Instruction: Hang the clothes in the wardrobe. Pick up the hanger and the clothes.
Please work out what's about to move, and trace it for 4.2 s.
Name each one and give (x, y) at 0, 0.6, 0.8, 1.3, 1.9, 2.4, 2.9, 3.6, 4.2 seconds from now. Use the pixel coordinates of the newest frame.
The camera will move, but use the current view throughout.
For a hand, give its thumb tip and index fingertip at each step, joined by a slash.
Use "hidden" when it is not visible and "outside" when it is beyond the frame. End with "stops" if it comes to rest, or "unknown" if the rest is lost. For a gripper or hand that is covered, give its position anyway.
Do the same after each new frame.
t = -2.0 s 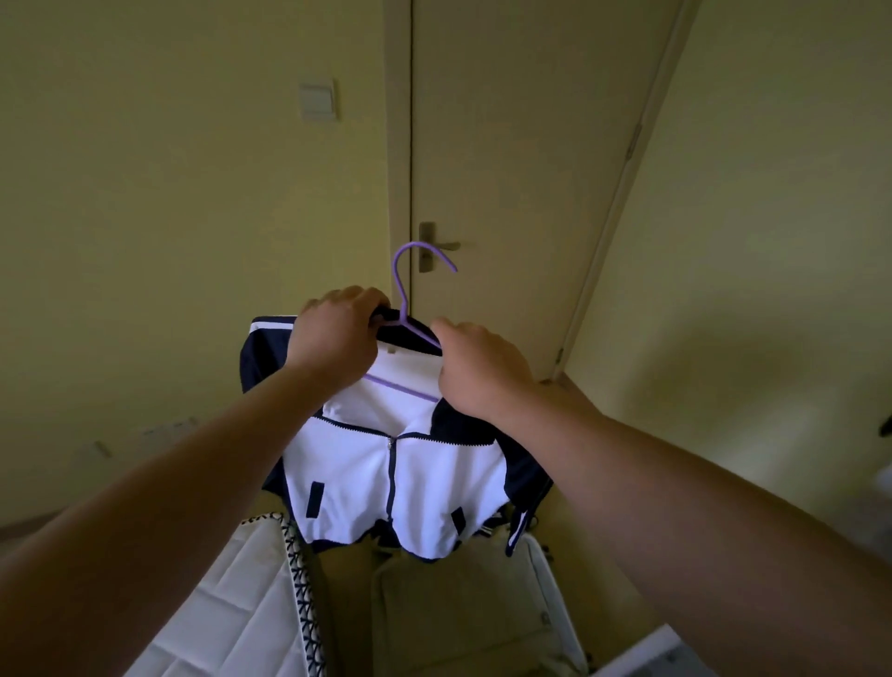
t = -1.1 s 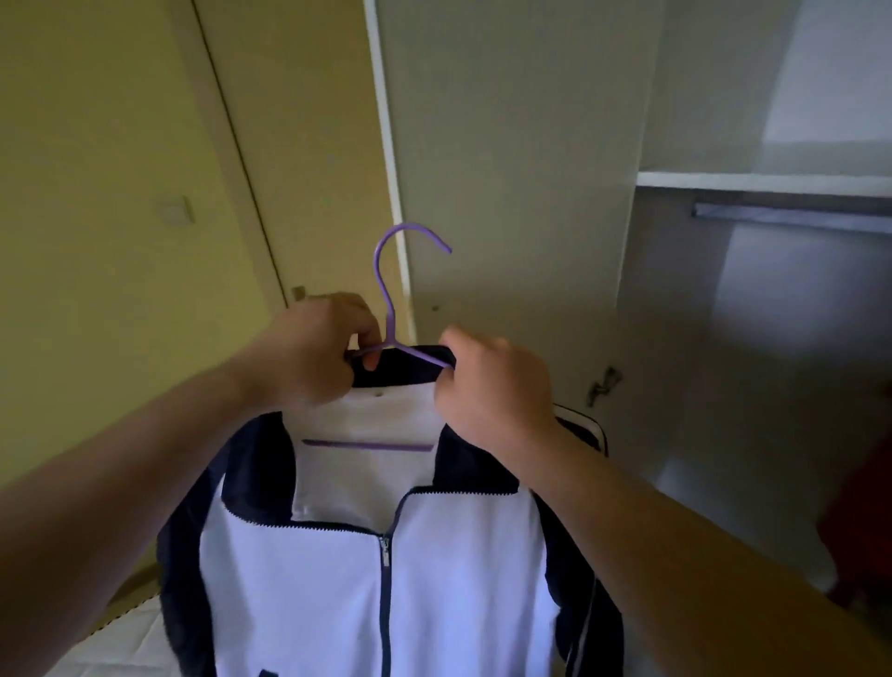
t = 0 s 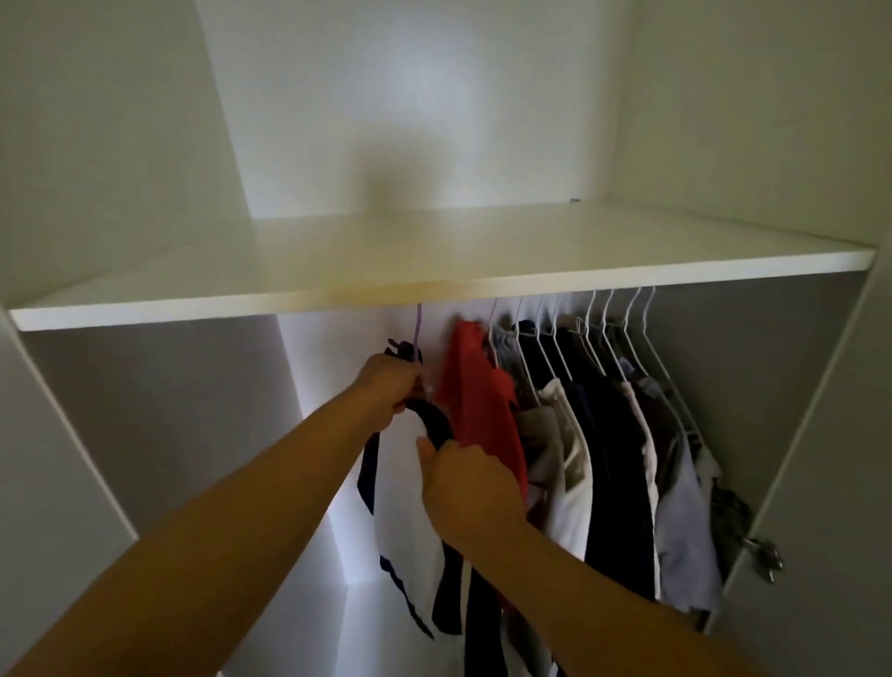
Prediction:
white and navy jacket with purple hanger: (415, 510) (449, 468) (453, 469) (445, 452) hidden hidden hidden hidden hidden
left hand: (419, 370)/(425, 379) (465, 349)/(467, 360) (468, 351)/(470, 360) (385, 468)/(394, 463) unknown
right hand: (427, 516)/(440, 491) (482, 425)/(488, 394) (479, 414)/(491, 406) (434, 479)/(445, 500) unknown

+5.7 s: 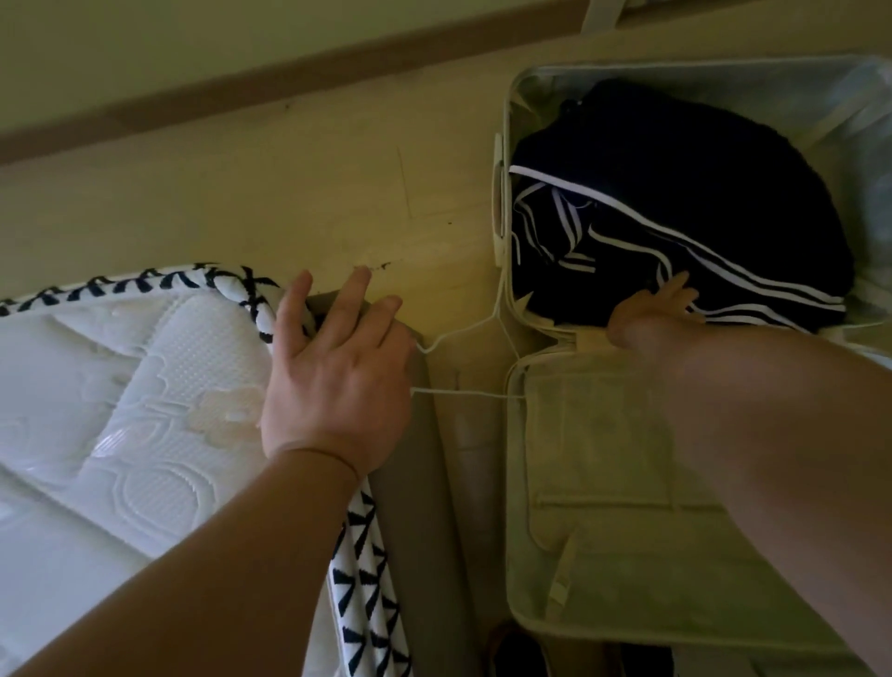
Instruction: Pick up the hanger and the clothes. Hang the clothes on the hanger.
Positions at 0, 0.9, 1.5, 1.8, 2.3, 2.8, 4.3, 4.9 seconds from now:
white wire hanger: (467, 356) (467, 360) (492, 392) hidden hidden hidden hidden hidden
navy track pants with white stripes: (592, 265) (595, 266) (755, 444) outside hidden hidden hidden hidden
left hand: (393, 342)/(392, 344) (388, 340)/(387, 342) (398, 359)/(408, 358) unknown
right hand: (618, 315)/(662, 288) (591, 307)/(597, 283) (750, 607)/(741, 553) outside unknown

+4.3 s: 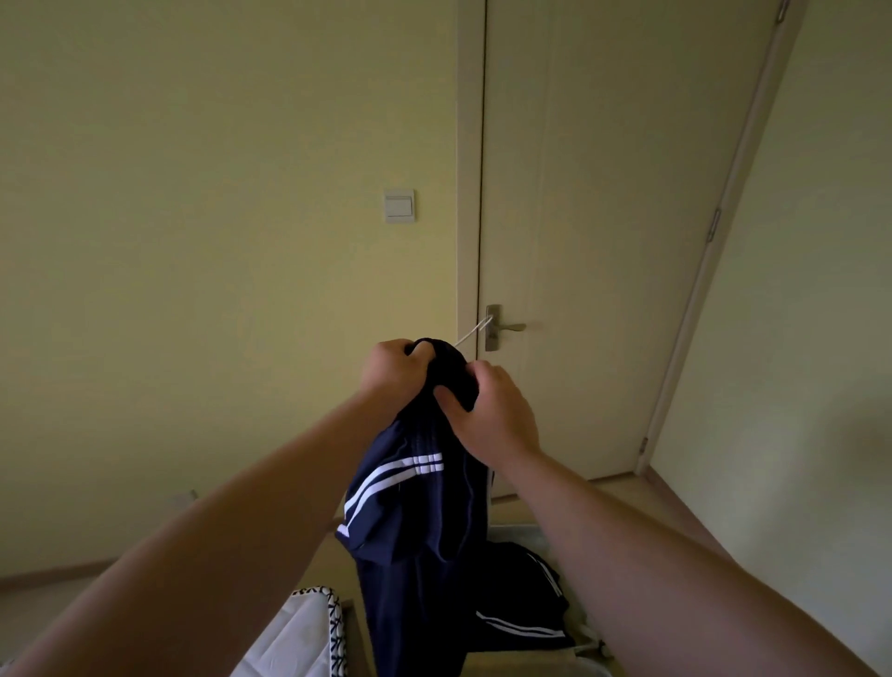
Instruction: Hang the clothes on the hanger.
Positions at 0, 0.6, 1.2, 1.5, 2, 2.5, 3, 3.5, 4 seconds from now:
white wire hanger: (467, 338) (414, 339) (428, 391) (462, 361) (463, 376) (472, 371) (531, 300) (580, 317) (540, 303)
navy track pants with white stripes: (418, 496) (439, 514) (520, 569) (513, 569) (501, 556) (501, 560) (507, 535) (477, 525) (455, 522)
left hand: (424, 351)/(424, 373) (392, 339)/(385, 346) (410, 298)/(412, 278) (399, 285)/(391, 261) (391, 271)/(392, 240) (437, 325)/(363, 293) (449, 507)/(449, 479) (372, 437)/(414, 436) (376, 443)/(415, 427)
right hand: (437, 385)/(457, 375) (458, 371)/(472, 367) (462, 417)/(488, 397) (478, 400)/(499, 386) (483, 376)/(489, 398) (514, 363)/(510, 400) (556, 332)/(516, 359) (591, 343)/(562, 361) (548, 336)/(507, 364)

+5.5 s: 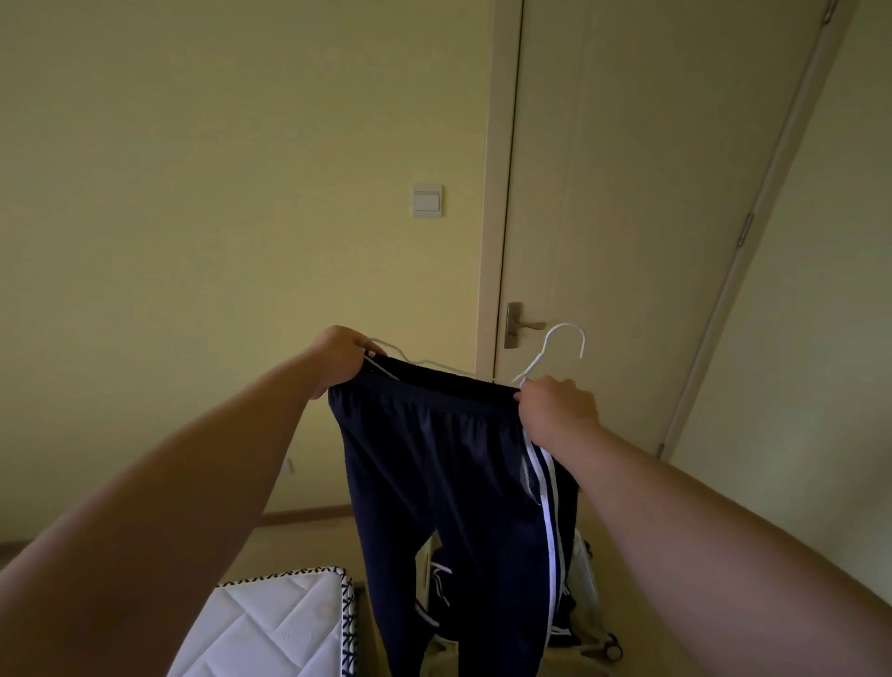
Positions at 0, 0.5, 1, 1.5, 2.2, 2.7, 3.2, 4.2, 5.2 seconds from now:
white wire hanger: (488, 384) (479, 368) (460, 364) (451, 351) (449, 332) (455, 349) (472, 362) (518, 350) (496, 347)
navy track pants with white stripes: (460, 503) (463, 494) (458, 480) (434, 476) (459, 454) (448, 471) (469, 489) (511, 476) (518, 491)
left hand: (341, 358)/(381, 366) (397, 369)/(409, 367) (384, 363)/(397, 362) (383, 334)/(395, 332) (372, 329)/(399, 321) (385, 337)/(405, 329) (407, 356)/(425, 349) (386, 353)/(390, 362) (469, 349)/(450, 322)
right hand: (529, 390)/(524, 394) (522, 373)/(513, 361) (551, 361)/(534, 347) (573, 330)/(576, 344) (600, 351)/(590, 345) (538, 349)/(542, 375) (517, 350)/(525, 357) (582, 359)/(575, 351) (563, 341)/(561, 348)

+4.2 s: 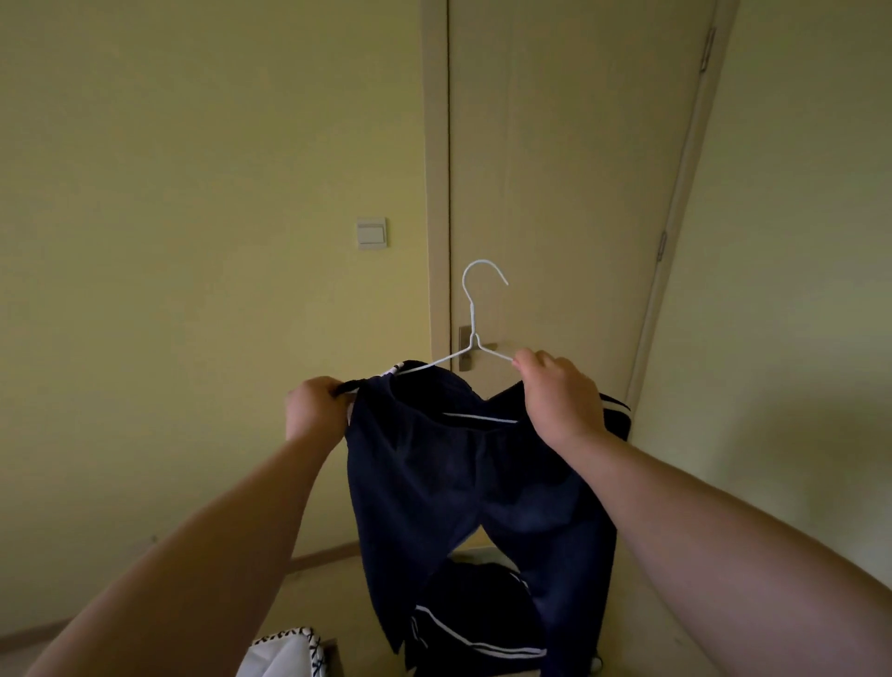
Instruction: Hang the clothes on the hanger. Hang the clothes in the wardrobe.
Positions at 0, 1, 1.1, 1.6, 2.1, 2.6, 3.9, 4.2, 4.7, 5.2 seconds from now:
white wire hanger: (475, 377) (452, 375) (453, 372) (459, 392) (533, 460) hidden hidden hidden hidden hidden
navy track pants with white stripes: (481, 503) (489, 518) (484, 505) (452, 526) (533, 668) outside hidden hidden outside hidden
left hand: (343, 392)/(347, 401) (428, 380)/(406, 355) (445, 373)/(428, 365) (450, 370)/(424, 393) (468, 377)/(479, 377) outside unknown
right hand: (536, 380)/(529, 372) (517, 364)/(515, 371) (513, 357)/(512, 363) (510, 389)/(516, 399) (575, 436)/(583, 446) outside unknown

